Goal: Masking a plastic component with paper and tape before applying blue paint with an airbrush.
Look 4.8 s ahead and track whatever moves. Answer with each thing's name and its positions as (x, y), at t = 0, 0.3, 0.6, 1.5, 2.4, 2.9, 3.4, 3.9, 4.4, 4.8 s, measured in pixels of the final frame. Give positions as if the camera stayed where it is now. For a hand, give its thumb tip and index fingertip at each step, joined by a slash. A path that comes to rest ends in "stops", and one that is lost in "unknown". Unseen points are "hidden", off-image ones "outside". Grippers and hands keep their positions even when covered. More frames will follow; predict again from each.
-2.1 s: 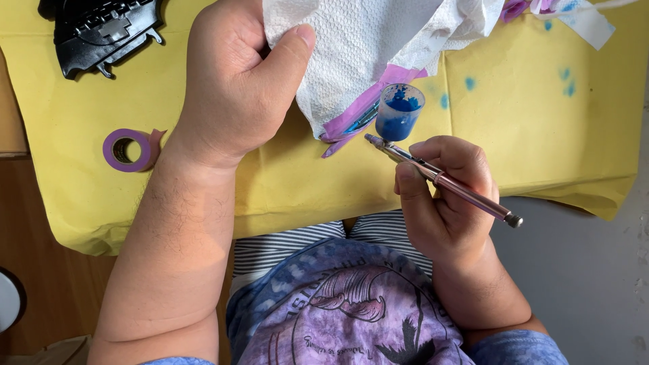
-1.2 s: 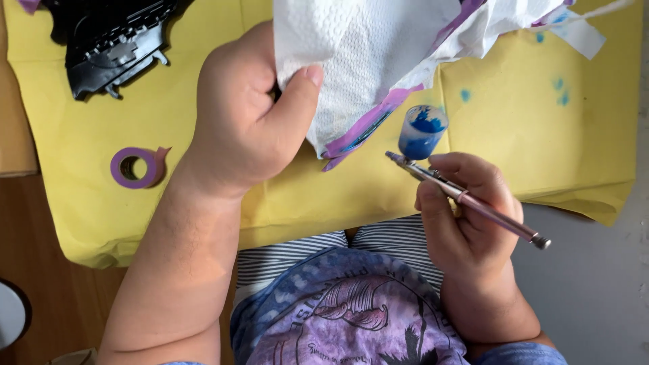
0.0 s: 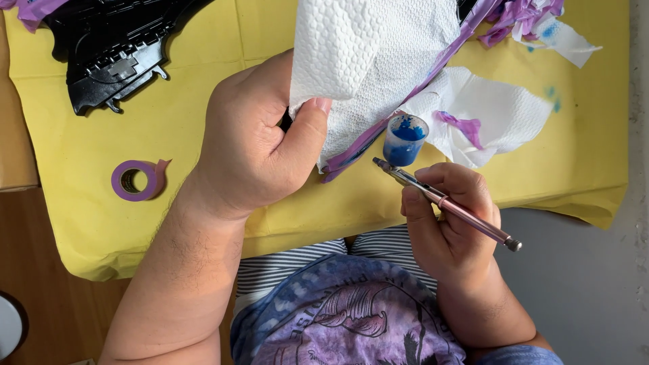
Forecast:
airbrush with blue paint cup: (434, 195) (431, 192) (425, 198) (433, 190) (529, 113) (450, 203) (438, 209) (426, 208) (426, 208) (416, 211)
plastic part masked with paper towel and purple tape: (370, 66) (369, 67) (369, 68) (366, 70) (367, 59) (362, 80) (355, 91) stops
left hand: (313, 100)/(313, 113) (311, 100)/(304, 115) (310, 99)/(298, 117) (307, 99)/(304, 111) (296, 67)/(316, 43) (292, 60)/(311, 41) (289, 62)/(248, 84) (289, 58)/(239, 82) (291, 54)/(237, 80) (292, 53)/(236, 83)
right hand: (413, 190)/(424, 177) (411, 186)/(423, 176) (406, 193)/(419, 179) (413, 184)/(426, 174) (503, 112)/(518, 83) (429, 194)/(439, 174) (414, 200)/(427, 185) (404, 200)/(418, 187) (403, 201)/(418, 187) (395, 205)/(408, 191)

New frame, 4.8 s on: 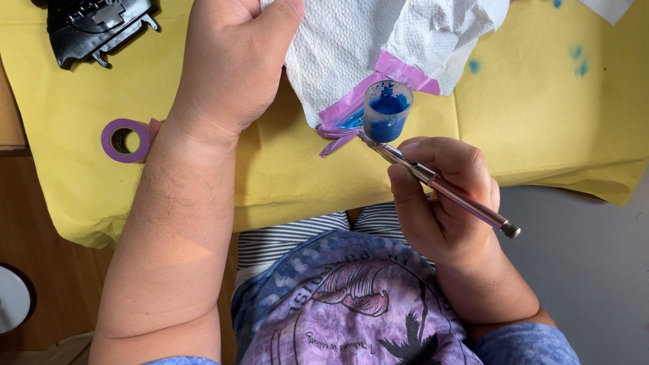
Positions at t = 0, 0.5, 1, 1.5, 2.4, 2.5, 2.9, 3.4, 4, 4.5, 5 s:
airbrush with blue paint cup: (424, 174) (461, 161) (436, 175) (448, 165) (482, 161) (487, 174) (451, 174) (439, 172) (437, 153) (450, 123) (478, 126)
plastic part masked with paper towel and purple tape: (362, 43) (361, 43) (362, 45) (362, 46) (365, 42) (365, 41) (359, 42) (366, 36) (356, 16) outside (348, 0)
right hand: (402, 168)/(416, 153) (436, 152)/(457, 143) (413, 167)/(431, 157) (424, 158)/(442, 150) (460, 150)/(481, 129) (459, 161)/(481, 140) (424, 165)/(439, 141) (415, 164)/(433, 144) (415, 146)/(431, 128) (428, 117)/(445, 99) (457, 114)/(478, 105)

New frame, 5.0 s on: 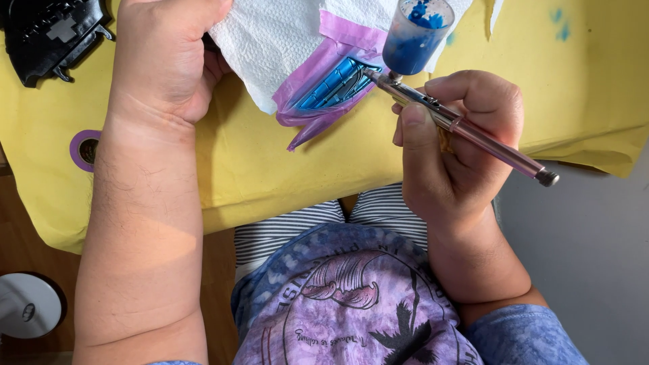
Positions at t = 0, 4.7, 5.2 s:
airbrush with blue paint cup: (444, 117) (449, 149) (454, 143)
right hand: (417, 108)/(437, 94) (422, 143)/(439, 133) (428, 138)/(444, 128)

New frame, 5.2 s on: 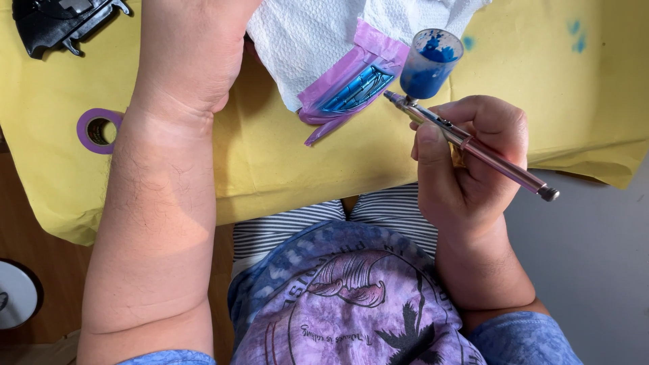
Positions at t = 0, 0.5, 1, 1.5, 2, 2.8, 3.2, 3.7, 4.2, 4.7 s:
airbrush with blue paint cup: (455, 135) (448, 145) (468, 146) (453, 142) (444, 142) (443, 137) (447, 133) (441, 133) (435, 141) (429, 150)
plastic part masked with paper towel and purple tape: hidden hidden (343, 27) outside outside outside outside outside outside (350, 1)
right hand: (432, 126)/(448, 118) (423, 138)/(441, 128) (440, 139)/(466, 114) (434, 134)/(444, 114) (426, 135)/(437, 121) (424, 130)/(439, 117) (430, 125)/(445, 112) (425, 128)/(440, 113) (419, 135)/(433, 119) (411, 143)/(426, 130)

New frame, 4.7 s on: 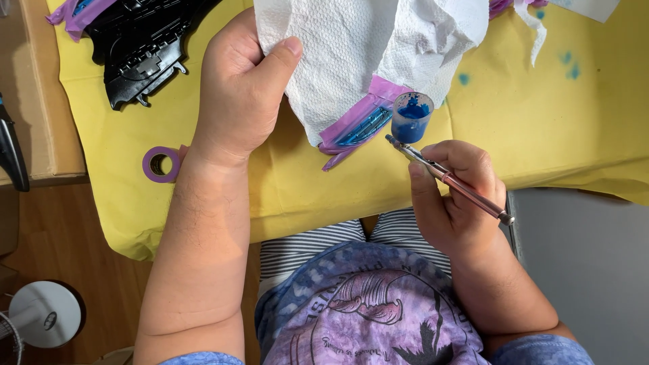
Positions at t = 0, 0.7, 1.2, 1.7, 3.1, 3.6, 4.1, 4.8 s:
airbrush with blue paint cup: (437, 171) (452, 164) (444, 159) (445, 158) (457, 158) (442, 162) (472, 166) (459, 169)
plastic part masked with paper towel and purple tape: (360, 55) (364, 46) (362, 50) (362, 52) (360, 30) (358, 29) (353, 30) (354, 42)
left hand: (292, 41)/(304, 41) (307, 57)/(316, 65) (312, 65)/(320, 71) (313, 65)/(314, 79) (286, 36)/(306, 39) (283, 33)/(300, 45) (275, 34)/(291, 22) (275, 35)/(291, 22)
right hand: (420, 166)/(433, 154) (433, 157)/(444, 137) (425, 154)/(438, 140) (428, 154)/(440, 142) (442, 153)/(452, 132) (428, 156)/(438, 143) (454, 158)/(468, 136) (439, 161)/(458, 145)

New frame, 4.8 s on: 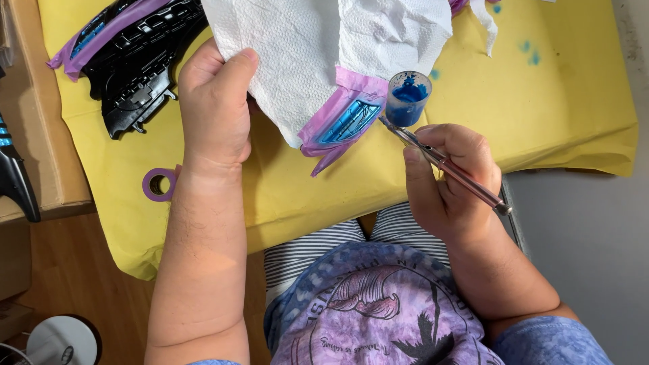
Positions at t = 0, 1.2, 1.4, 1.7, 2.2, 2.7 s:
airbrush with blue paint cup: (434, 157) (422, 161) (431, 165) (480, 160) (485, 151) (480, 149)
plastic part masked with paper towel and purple tape: (322, 53) (321, 44) (322, 42) (323, 27) (303, 18) (264, 60)
left hand: (251, 55)/(264, 42) (254, 55)/(266, 39) (254, 53)/(267, 38) (239, 36)/(246, 23) (221, 32)/(223, 16) (187, 80)/(184, 46)
right hand: (415, 152)/(430, 135) (406, 157)/(415, 145) (413, 163)/(425, 143) (461, 152)/(473, 140) (466, 148)/(477, 136) (464, 146)/(472, 131)

